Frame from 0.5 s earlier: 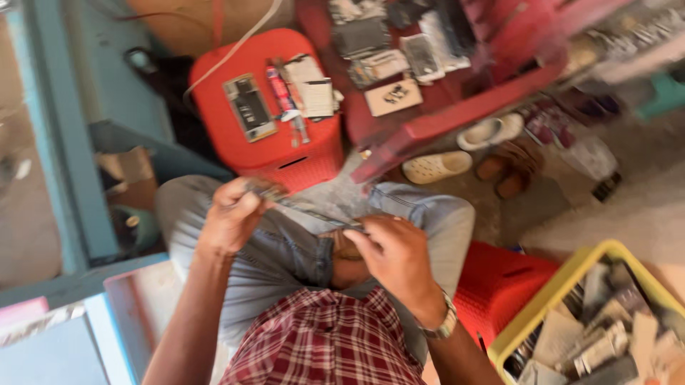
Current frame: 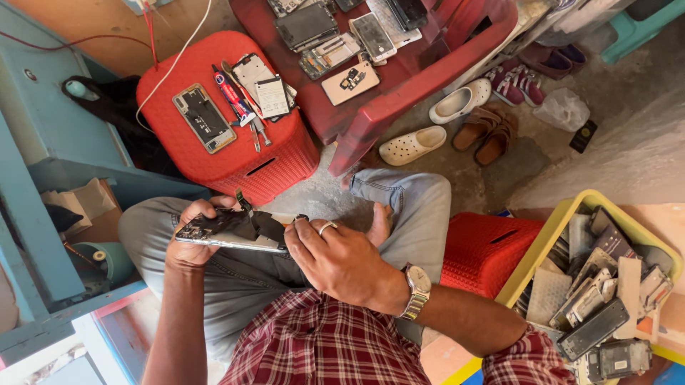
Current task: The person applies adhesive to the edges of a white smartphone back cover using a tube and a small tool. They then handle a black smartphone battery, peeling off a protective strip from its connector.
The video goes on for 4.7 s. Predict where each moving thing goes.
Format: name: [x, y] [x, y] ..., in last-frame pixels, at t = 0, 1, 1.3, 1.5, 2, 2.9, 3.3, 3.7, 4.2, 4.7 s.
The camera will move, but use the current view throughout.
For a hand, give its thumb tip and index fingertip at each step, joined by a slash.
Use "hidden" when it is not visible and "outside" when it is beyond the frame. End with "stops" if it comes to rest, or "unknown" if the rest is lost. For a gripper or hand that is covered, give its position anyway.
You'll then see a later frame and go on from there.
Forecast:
black replacement phone screen with silver back: [238, 242] [284, 225] [285, 232] stops
left hand: [207, 220]/[211, 213] [248, 202]/[256, 203] [248, 207]/[257, 210] [248, 208]/[258, 209] [248, 209]/[257, 215] [249, 210]/[256, 220] [249, 211]/[258, 220] [249, 211]/[259, 219] [248, 210]/[260, 217] [241, 218]/[257, 203]
right hand: [302, 259]/[292, 226] [325, 258]/[321, 258] [321, 270]/[318, 267] [321, 270]/[316, 271] [322, 270]/[318, 271] [322, 270]/[318, 272] [323, 269]/[319, 272] [321, 270]/[318, 272] [320, 272]/[316, 273] [326, 268]/[319, 271]

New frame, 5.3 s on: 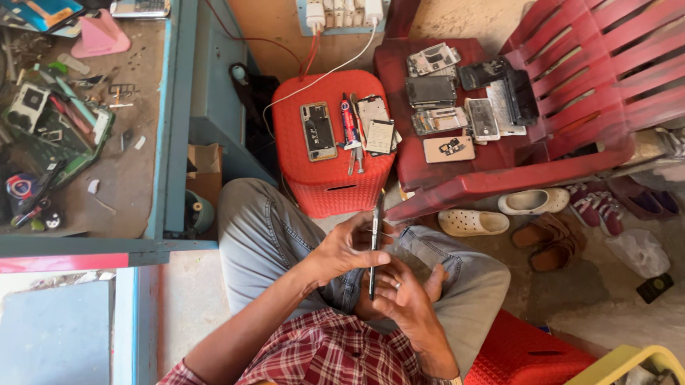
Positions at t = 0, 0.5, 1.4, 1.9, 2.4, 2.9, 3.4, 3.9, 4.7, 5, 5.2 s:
black replacement phone screen with silver back: [378, 244] [393, 250] [402, 254] [398, 254] [423, 245] [442, 221] [367, 132] [342, 107] [338, 116] [345, 95] [345, 95]
white phone housing with black edges: [374, 246] [374, 248] [370, 248] [354, 238] [355, 226] [351, 197] [304, 149] [307, 142] [310, 146] [350, 174] [379, 198]
left hand: [385, 259]/[388, 216] [385, 267]/[382, 216] [382, 269]/[375, 214] [347, 250]/[372, 216] [347, 242]/[371, 199] [346, 198]/[368, 179] [286, 133]/[320, 129] [288, 123]/[325, 124] [297, 132]/[333, 133] [340, 167]/[362, 171] [371, 191]/[388, 193]
right hand: [378, 299]/[380, 259] [363, 305]/[362, 261] [367, 304]/[366, 256] [368, 312]/[382, 258] [378, 296]/[402, 250] [410, 277]/[414, 248] [385, 176]/[355, 178] [358, 152]/[330, 155] [343, 161]/[333, 170] [378, 176]/[366, 178] [399, 204]/[397, 196]

